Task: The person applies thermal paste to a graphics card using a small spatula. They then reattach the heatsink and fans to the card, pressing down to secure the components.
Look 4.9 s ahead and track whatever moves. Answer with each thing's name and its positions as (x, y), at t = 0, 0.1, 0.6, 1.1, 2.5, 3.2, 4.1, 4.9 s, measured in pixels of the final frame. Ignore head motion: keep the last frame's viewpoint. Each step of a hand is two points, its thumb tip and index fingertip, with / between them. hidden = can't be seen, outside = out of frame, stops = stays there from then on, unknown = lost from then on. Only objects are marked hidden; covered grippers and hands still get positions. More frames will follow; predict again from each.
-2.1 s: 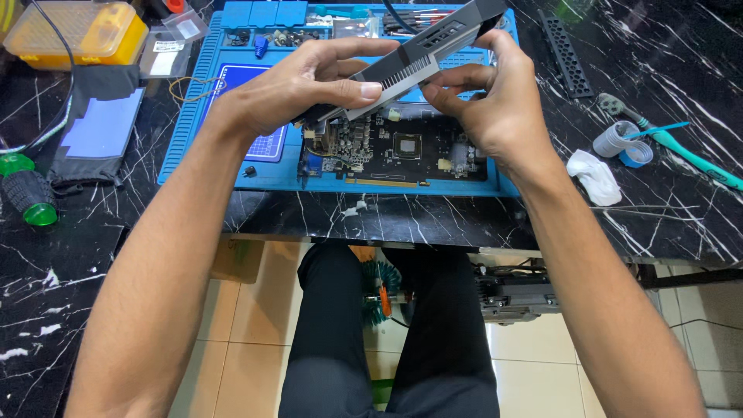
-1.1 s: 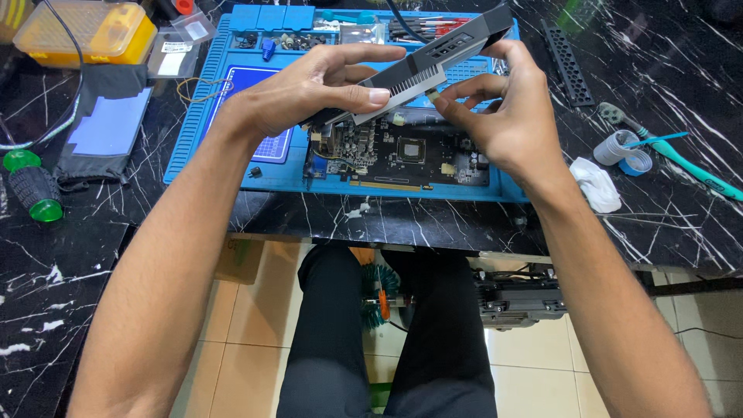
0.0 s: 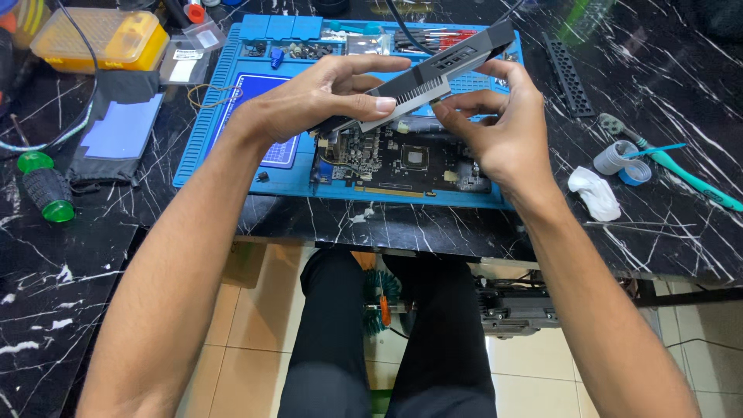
small pale green thermal pad: (435, 103) (436, 104) (436, 104) (452, 111) (454, 127) hidden hidden hidden
right hand: (434, 113)/(467, 70) (434, 113)/(467, 70) (437, 115)/(472, 70) (449, 122)/(466, 103) (454, 135)/(453, 125) (451, 130)/(446, 118) (446, 132)/(441, 118) (442, 135)/(451, 91)

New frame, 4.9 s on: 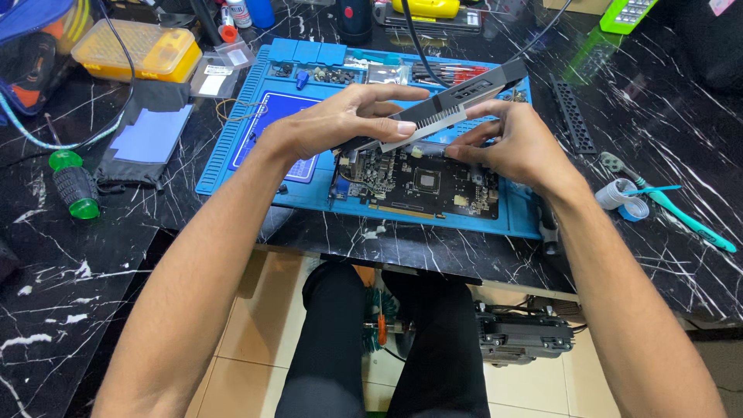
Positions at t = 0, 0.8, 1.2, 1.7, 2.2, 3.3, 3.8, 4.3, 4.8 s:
graphics card heatsink with black fan shroud: (434, 111) (429, 97) (365, 72) (288, 77) (267, 101) (246, 126) stops
small pale green thermal pad: hidden (481, 117) (459, 127) (453, 132) (451, 134) (445, 154) stops
left hand: (412, 138)/(433, 95) (405, 155)/(418, 67) (379, 171)/(350, 62) (333, 166)/(310, 93) (297, 136)/(296, 102) (271, 152)/(277, 120) stops
right hand: (453, 163)/(463, 123) (482, 123)/(497, 102) (460, 136)/(472, 112) (456, 141)/(467, 114) (453, 143)/(464, 116) (452, 165)/(455, 138) stops

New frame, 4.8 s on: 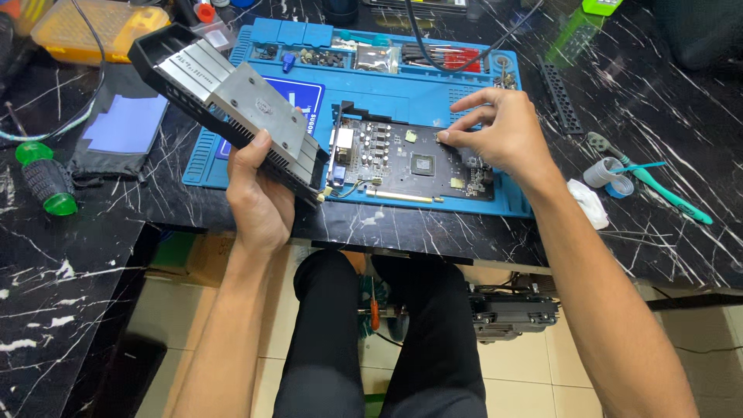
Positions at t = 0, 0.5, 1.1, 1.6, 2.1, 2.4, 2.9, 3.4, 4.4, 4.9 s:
right hand: (450, 146)/(451, 121) (447, 144)/(452, 120) (446, 147)/(452, 121) (449, 146)/(455, 133) (451, 147)/(453, 140) (452, 146)/(454, 141) (452, 146)/(452, 140) (459, 141)/(455, 138) (460, 145)/(442, 140) (465, 144)/(443, 139)

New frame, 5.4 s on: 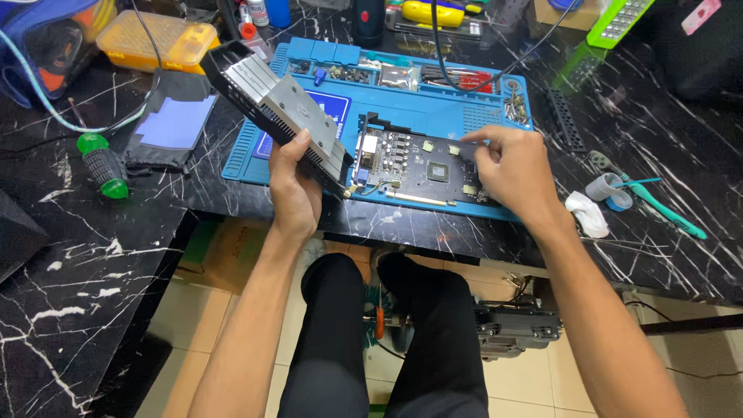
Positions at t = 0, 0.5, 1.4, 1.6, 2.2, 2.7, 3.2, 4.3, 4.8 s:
graphics card heatsink with black fan shroud: (283, 116) (284, 111) (281, 107) (281, 115) (320, 148) (315, 139) (280, 121) hidden hidden
left hand: (309, 136)/(304, 107) (313, 129)/(306, 104) (313, 129)/(304, 107) (311, 136)/(304, 116) (308, 139)/(311, 137) (298, 136)/(311, 126) (300, 135)/(305, 116) (253, 199)/(256, 195) unknown
right hand: (487, 155)/(465, 148) (451, 155)/(430, 148) (526, 173)/(508, 158) (518, 192)/(497, 185) (508, 215)/(498, 218) (512, 216)/(503, 225) (514, 214)/(506, 226) (363, 371)/(374, 366) (363, 349)/(366, 352)

